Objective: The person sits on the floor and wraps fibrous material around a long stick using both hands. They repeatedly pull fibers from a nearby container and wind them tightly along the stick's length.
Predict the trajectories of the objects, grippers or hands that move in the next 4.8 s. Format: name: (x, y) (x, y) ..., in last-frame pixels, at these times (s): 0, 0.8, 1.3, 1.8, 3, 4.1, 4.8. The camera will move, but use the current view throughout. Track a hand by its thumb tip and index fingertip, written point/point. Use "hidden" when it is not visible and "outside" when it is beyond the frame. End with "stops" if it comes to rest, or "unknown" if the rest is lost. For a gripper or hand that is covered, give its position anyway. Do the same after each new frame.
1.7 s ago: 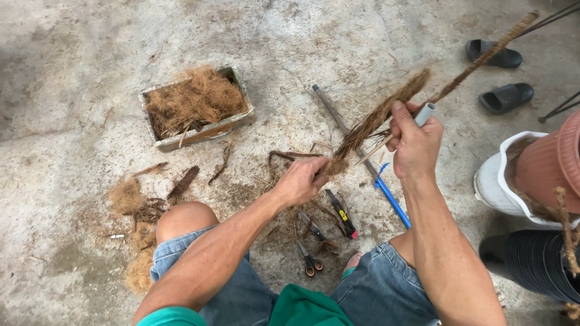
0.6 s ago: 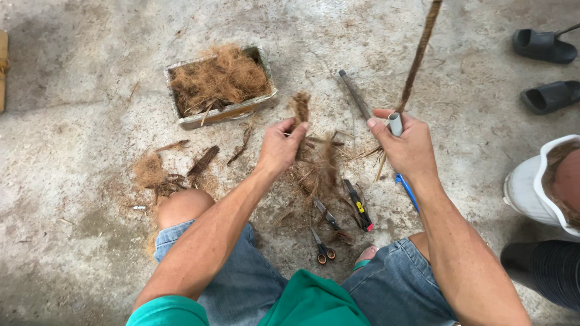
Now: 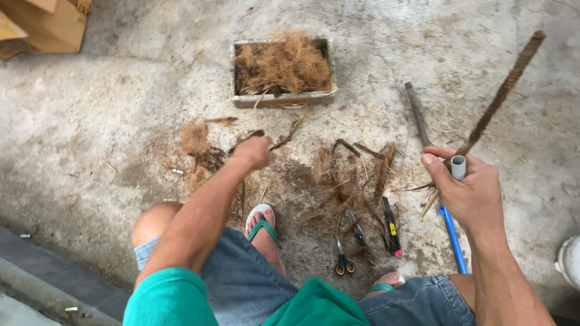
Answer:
long fiber-wrapped stick: (483, 122) (422, 104) (421, 99) (441, 112) (519, 158) (491, 147) (475, 130)
short gray PVC pipe: (459, 167) (414, 130) (411, 128) (428, 144) (478, 192) (463, 173) (448, 161)
fluffy clump of coconut fiber: (193, 139) (193, 139) (190, 125) (189, 130) (418, 163) (428, 157) (414, 151)
left hand: (275, 159)/(268, 145) (199, 162)/(195, 161) (188, 132)/(175, 129) (190, 132)/(178, 135) (419, 173)/(421, 161) (426, 160)/(425, 144) (399, 153)/(402, 147)
right hand: (428, 160)/(426, 155) (390, 127)/(393, 125) (386, 126)/(391, 123) (405, 141)/(408, 139) (450, 178)/(447, 191) (434, 163)/(429, 165) (422, 154)/(421, 149)

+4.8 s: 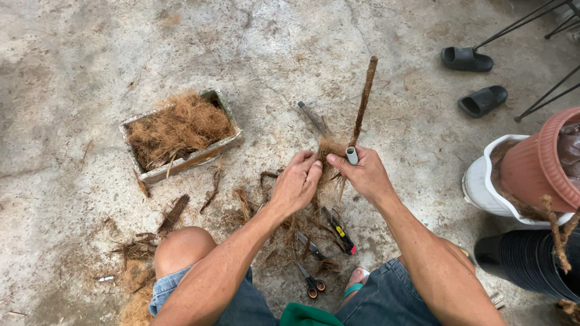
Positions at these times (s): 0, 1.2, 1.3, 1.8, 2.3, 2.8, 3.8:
long fiber-wrapped stick: (358, 125) (403, 109) (410, 109) (382, 119) (358, 129) (354, 127) (347, 113)
short gray PVC pipe: (353, 156) (386, 141) (393, 139) (374, 151) (356, 158) (351, 158) (340, 144)
fluffy clump of coconut fiber: (328, 156) (350, 139) (355, 134) (336, 154) (316, 167) (313, 160) (315, 156)
left hand: (315, 165)/(316, 158) (289, 159)/(289, 158) (279, 156)/(279, 156) (273, 157)/(260, 132) (315, 167)/(313, 163) (317, 167)/(313, 158) (320, 158)/(311, 166)
right hand: (331, 158)/(329, 155) (363, 139)/(368, 150) (368, 135)/(373, 148) (351, 153)/(350, 161) (334, 162)/(335, 163) (327, 162)/(328, 164) (330, 145)/(333, 154)

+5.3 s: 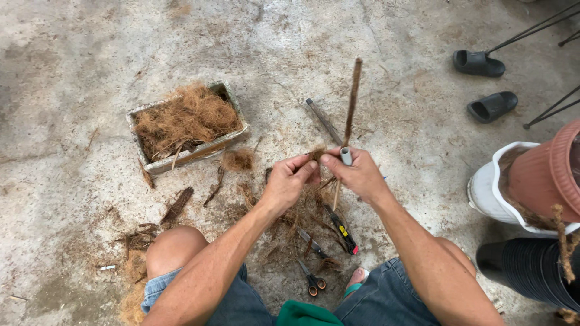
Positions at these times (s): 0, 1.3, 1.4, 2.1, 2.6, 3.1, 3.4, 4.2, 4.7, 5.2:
long fiber-wrapped stick: (348, 129) (339, 152) (339, 150) (339, 139) (330, 153) (345, 133) (346, 146) (357, 131) (383, 121) (341, 136)
short gray PVC pipe: (346, 156) (351, 178) (352, 177) (350, 172) (344, 178) (353, 169) (351, 175) (364, 163) (382, 151) (351, 169)
left hand: (316, 166)/(322, 164) (322, 178)/(323, 189) (324, 179)/(322, 190) (320, 183)/(331, 163) (318, 175)/(323, 179) (324, 173)/(326, 177) (313, 169)/(318, 178) (314, 171)/(314, 180) (271, 154)/(269, 121) (328, 177)/(336, 160)
right hand: (324, 159)/(321, 159) (333, 185)/(330, 165) (334, 181)/(334, 171) (331, 176)/(335, 176) (326, 186)/(325, 162) (334, 168)/(333, 162) (331, 175)/(328, 160) (347, 163)/(349, 162) (364, 148)/(369, 145) (333, 174)/(339, 178)

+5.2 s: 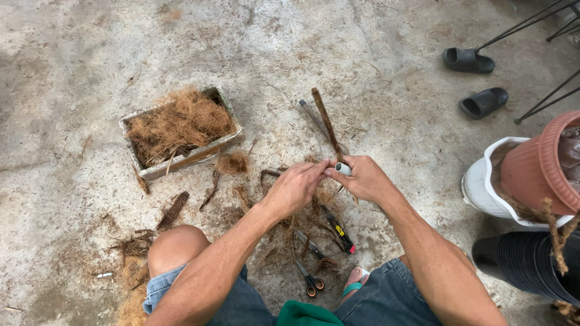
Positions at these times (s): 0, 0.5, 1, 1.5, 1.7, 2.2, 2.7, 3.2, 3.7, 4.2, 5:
long fiber-wrapped stick: (332, 136) (339, 145) (331, 147) (331, 145) (335, 144) (327, 149) (339, 142) (313, 162) (327, 150) (323, 151) (368, 121)
short gray PVC pipe: (343, 168) (346, 171) (344, 172) (343, 172) (345, 172) (340, 173) (347, 170) (331, 180) (335, 173) (332, 175) (356, 154)
left hand: (321, 177)/(328, 159) (311, 166)/(319, 164) (320, 177)/(325, 175) (315, 176)/(321, 169) (307, 174)/(313, 176) (316, 180)/(321, 173) (311, 173)/(316, 175) (309, 178)/(315, 181) (312, 165)/(319, 163) (317, 167)/(323, 160) (320, 171)/(326, 164)
right hand: (326, 174)/(332, 178) (325, 176)/(324, 152) (327, 175)/(330, 169) (324, 175)/(327, 166) (322, 180)/(324, 155) (324, 178)/(326, 171) (328, 169)/(330, 156) (331, 179)/(321, 167) (321, 167)/(328, 165) (322, 171)/(328, 169) (348, 139)/(332, 155)

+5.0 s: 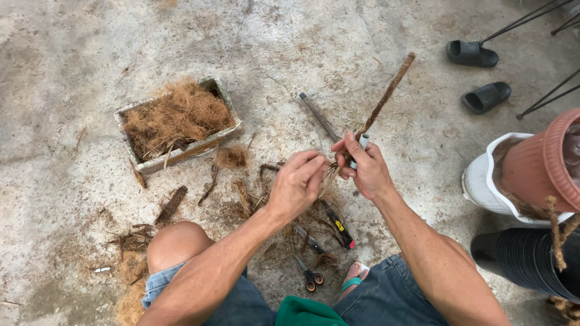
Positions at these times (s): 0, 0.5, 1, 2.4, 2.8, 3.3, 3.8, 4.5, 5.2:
long fiber-wrapped stick: (373, 116) (381, 119) (379, 118) (376, 118) (374, 113) (357, 115) (364, 133) (336, 134) (431, 117)
short gray PVC pipe: (360, 150) (360, 149) (358, 151) (358, 153) (358, 153) (365, 155) (366, 167) (346, 169) (416, 152)
left hand: (323, 167)/(328, 160) (326, 162)/(329, 154) (337, 165)/(337, 154) (340, 165)/(343, 164) (338, 161)/(340, 161) (333, 155)/(334, 157) (334, 166)/(336, 165) (316, 167)/(320, 165) (346, 184)/(341, 170)
right hand: (352, 134)/(335, 151) (351, 134)/(337, 149) (348, 135)/(328, 147) (346, 138)/(324, 150) (353, 140)/(332, 138) (345, 150)/(333, 146) (344, 167)/(331, 158) (338, 172)/(328, 171) (406, 145)/(388, 158)

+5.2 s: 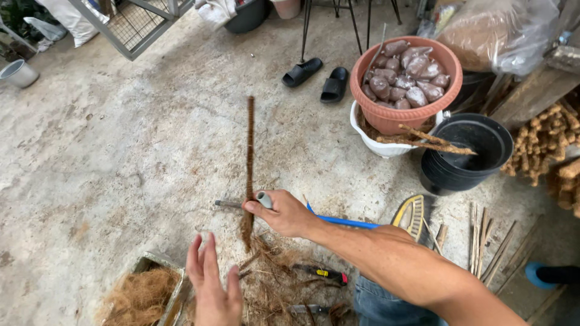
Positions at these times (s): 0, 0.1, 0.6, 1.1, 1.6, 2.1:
long fiber-wrapped stick: (250, 174) (257, 173) (294, 154) (301, 160) (301, 152) (272, 184)
short gray PVC pipe: (265, 200) (271, 199) (307, 184) (315, 186) (311, 193) (285, 214)
left hand: (235, 267)/(230, 257) (244, 268)/(229, 249) outside/(272, 320) outside/(257, 323) outside unknown
right hand: (248, 206)/(254, 218) (253, 205)/(257, 215) (289, 190)/(288, 194) (296, 193)/(293, 195) (291, 200)/(286, 203) (270, 221)/(262, 226)

